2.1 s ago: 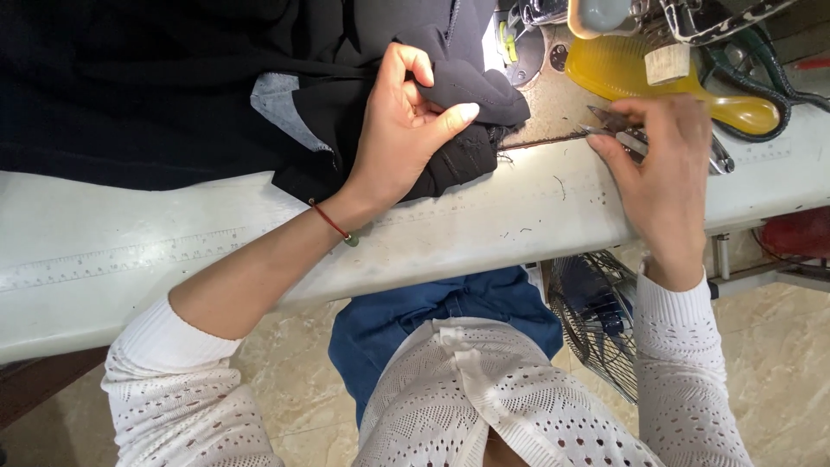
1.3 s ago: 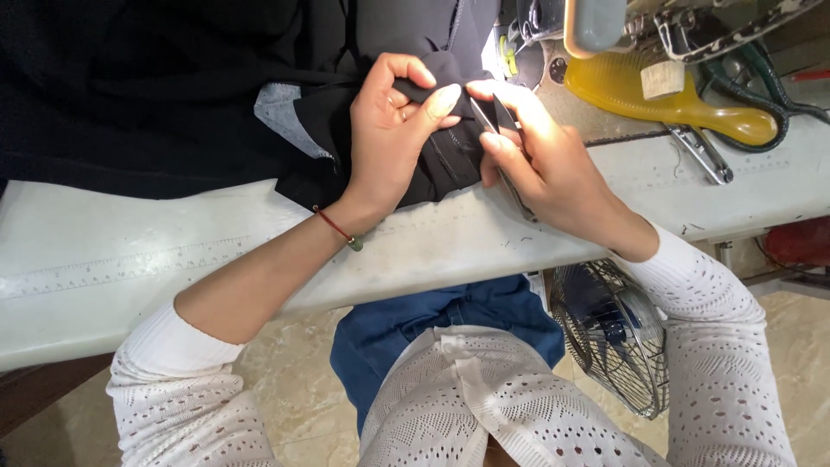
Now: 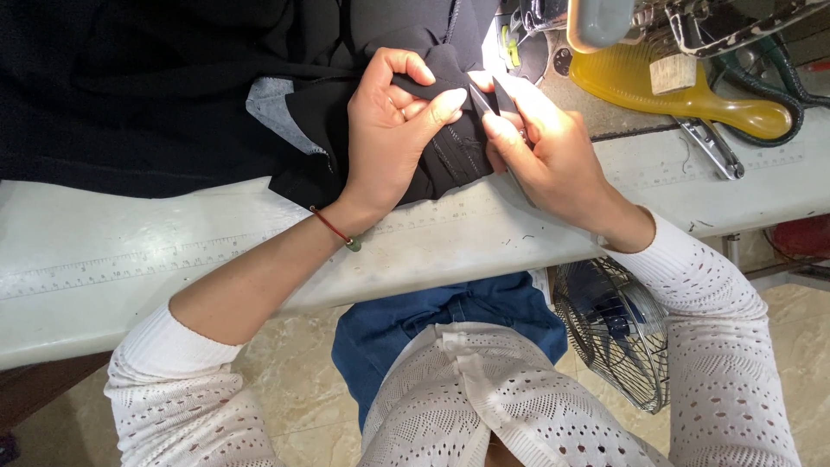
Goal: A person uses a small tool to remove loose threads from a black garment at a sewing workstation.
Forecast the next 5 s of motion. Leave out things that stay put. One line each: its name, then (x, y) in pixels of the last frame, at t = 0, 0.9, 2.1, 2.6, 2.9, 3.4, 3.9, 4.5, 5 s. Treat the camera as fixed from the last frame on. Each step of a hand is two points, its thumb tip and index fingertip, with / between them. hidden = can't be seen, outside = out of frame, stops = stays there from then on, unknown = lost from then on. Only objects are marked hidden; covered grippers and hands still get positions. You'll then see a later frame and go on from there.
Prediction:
metal thread snips: (502, 130) (502, 130) (505, 127) (506, 127) (510, 126) (509, 128) (505, 128) (514, 126) (520, 128)

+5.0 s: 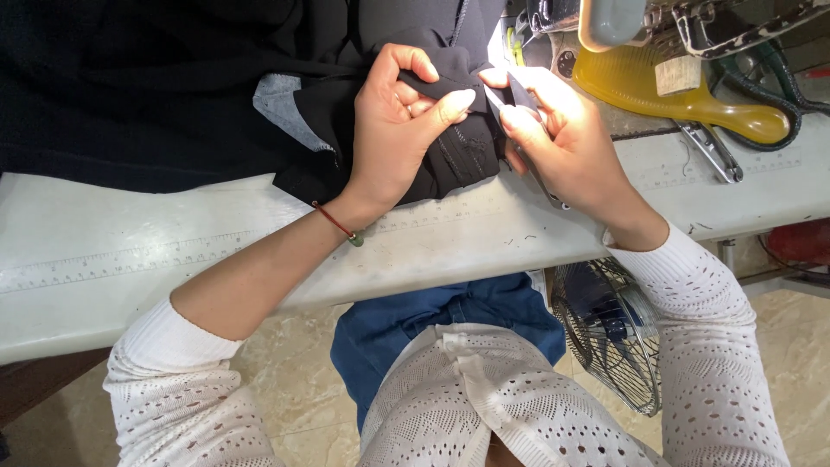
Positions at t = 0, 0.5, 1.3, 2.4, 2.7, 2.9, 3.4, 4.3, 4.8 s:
metal thread snips: (525, 127) (548, 118) (534, 105) (528, 113) (526, 141) (521, 155) (568, 148) (545, 134) (514, 163)
left hand: (465, 97)/(430, 84) (477, 115)/(445, 102) (475, 114)/(441, 99) (475, 123)/(445, 103) (486, 140)/(460, 124) (488, 146)/(462, 136) (508, 191)/(492, 180) (476, 133)/(452, 120) (475, 127)/(450, 116)
right hand: (506, 109)/(484, 75) (493, 113)/(504, 112) (493, 106)/(501, 107) (495, 106)/(507, 115) (514, 126)/(512, 136) (504, 138)/(510, 146) (560, 125)/(564, 127) (520, 130)/(544, 95) (504, 165)/(495, 121)

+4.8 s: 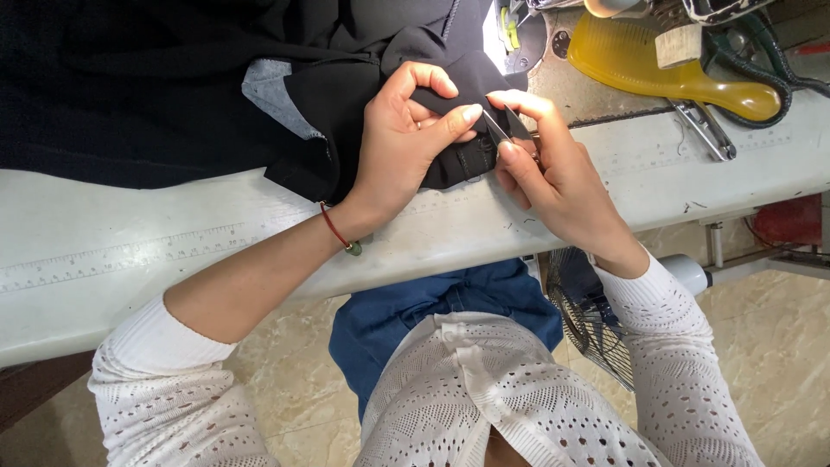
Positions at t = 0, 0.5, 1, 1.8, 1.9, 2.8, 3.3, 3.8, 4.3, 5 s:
metal thread snips: (516, 145) (521, 140) (534, 141) (553, 116) (549, 129) (557, 112) (559, 115) (538, 143) (534, 142) (566, 137)
left hand: (477, 109)/(451, 98) (479, 116)/(454, 99) (480, 116)/(453, 103) (488, 123)/(456, 108) (487, 124)/(461, 104) (490, 131)/(493, 106) (495, 135)/(489, 132) (484, 124)/(489, 115) (484, 130)/(491, 111) (520, 196)/(531, 178)
right hand: (507, 147)/(496, 103) (513, 142)/(496, 103) (528, 138)/(505, 98) (508, 113)/(529, 129) (505, 115)/(521, 123) (514, 111)/(515, 112) (529, 106)/(540, 116) (525, 142)/(528, 149) (515, 138)/(529, 154) (568, 139)/(540, 154)

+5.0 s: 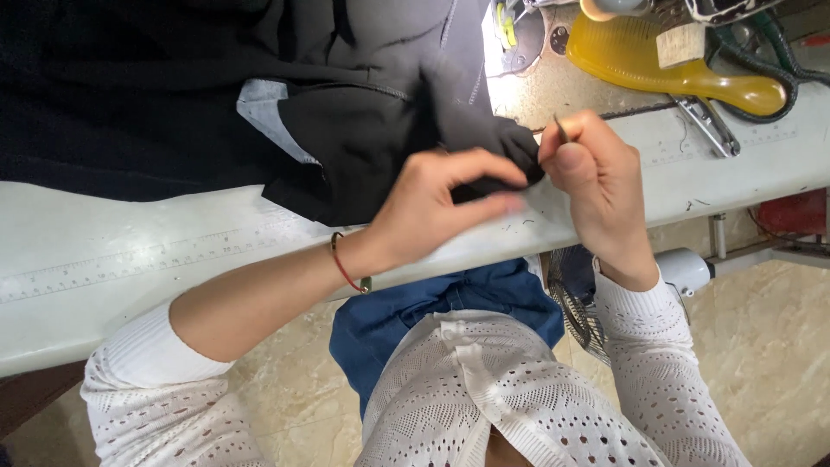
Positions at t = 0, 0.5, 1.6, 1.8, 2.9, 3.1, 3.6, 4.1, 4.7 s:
metal thread snips: (564, 139) (538, 186) (523, 168) (541, 166) (518, 161) (519, 161) (553, 166) (552, 137) (579, 147)
left hand: (517, 200)/(529, 182) (483, 145)/(483, 84) (486, 138)/(472, 99) (483, 134)/(469, 99) (482, 135)/(467, 96) (483, 135)/(468, 95) (487, 141)/(463, 109) (491, 146)/(466, 111) (488, 138)/(462, 105)
right hand: (566, 142)/(538, 155) (535, 175)/(518, 136) (521, 159)/(498, 130) (536, 150)/(507, 125) (514, 156)/(497, 125) (515, 156)/(498, 124) (552, 146)/(533, 118) (505, 133)/(518, 141) (545, 133)/(543, 138)

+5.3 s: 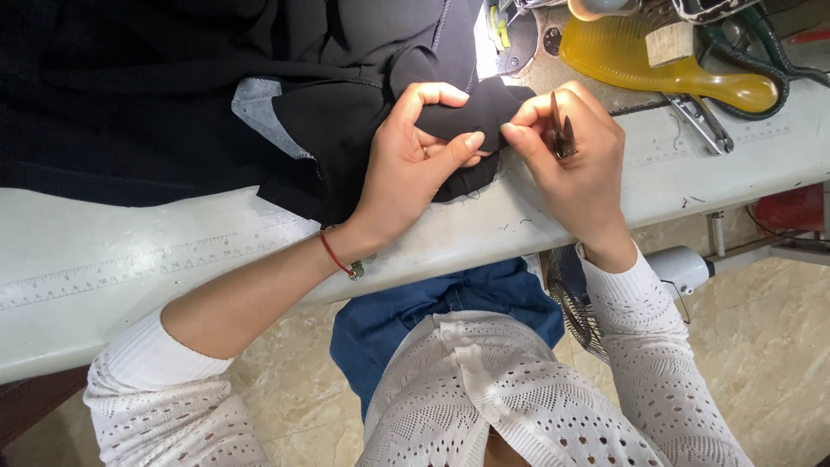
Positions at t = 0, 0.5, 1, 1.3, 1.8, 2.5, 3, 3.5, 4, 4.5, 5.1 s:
metal thread snips: (560, 132) (586, 121) (606, 112) (579, 130) (561, 127) hidden hidden hidden (567, 141) (553, 115) (514, 156)
left hand: (479, 138)/(462, 108) (478, 136)/(459, 110) (478, 135)/(465, 112) (479, 137)/(462, 108) (448, 109)/(454, 94) (444, 109)/(453, 92) (442, 110)/(459, 96) (471, 137)/(487, 95) (482, 136)/(493, 116) (474, 125)/(484, 129) (471, 120)/(483, 128)
right hand: (511, 117)/(524, 135) (523, 129)/(526, 136) (593, 97)/(595, 103) (551, 130)/(545, 99) (532, 110)/(533, 115) (497, 125)/(504, 132) (473, 172)/(504, 122) (492, 149)/(521, 120) (532, 114)/(521, 134) (520, 101)/(518, 98) (506, 158)/(510, 167)

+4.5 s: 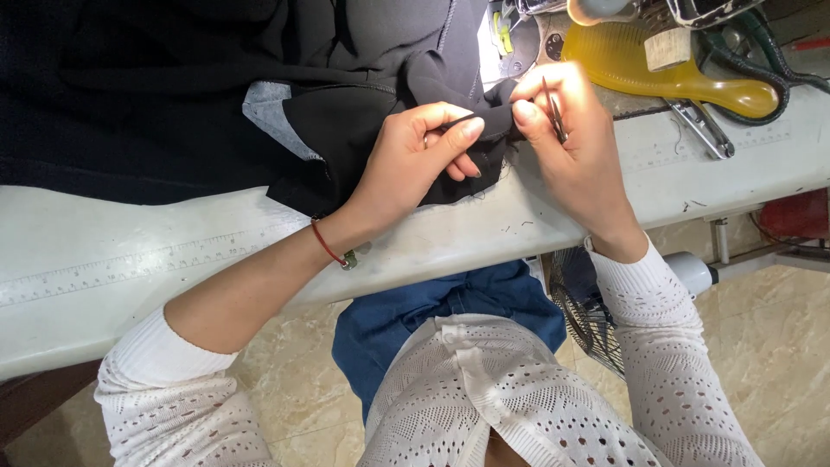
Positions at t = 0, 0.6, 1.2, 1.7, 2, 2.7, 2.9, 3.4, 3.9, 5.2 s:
black garment: (262, 95) (261, 94) (260, 94) (258, 95) (259, 95) (258, 95) (258, 95) (265, 128) (320, 135) (392, 201)
metal thread snips: (555, 117) (518, 156) (535, 154) (559, 150) (547, 141) (526, 145) (529, 145) (615, 120) stops
left hand: (478, 127)/(488, 131) (475, 122)/(487, 130) (476, 124)/(489, 129) (473, 124)/(484, 132) (475, 118)/(482, 141) (471, 119)/(476, 147) (471, 119)/(475, 147) (539, 222)/(552, 198) (429, 241)/(404, 253) unknown
right hand: (523, 104)/(521, 100) (509, 159)/(513, 169) (526, 148)/(527, 145) (524, 119)/(532, 127) (544, 153)/(545, 123) (504, 147)/(519, 134) (508, 143)/(523, 135) (536, 237)/(568, 148) (547, 160)/(551, 146) (671, 147)/(650, 129)

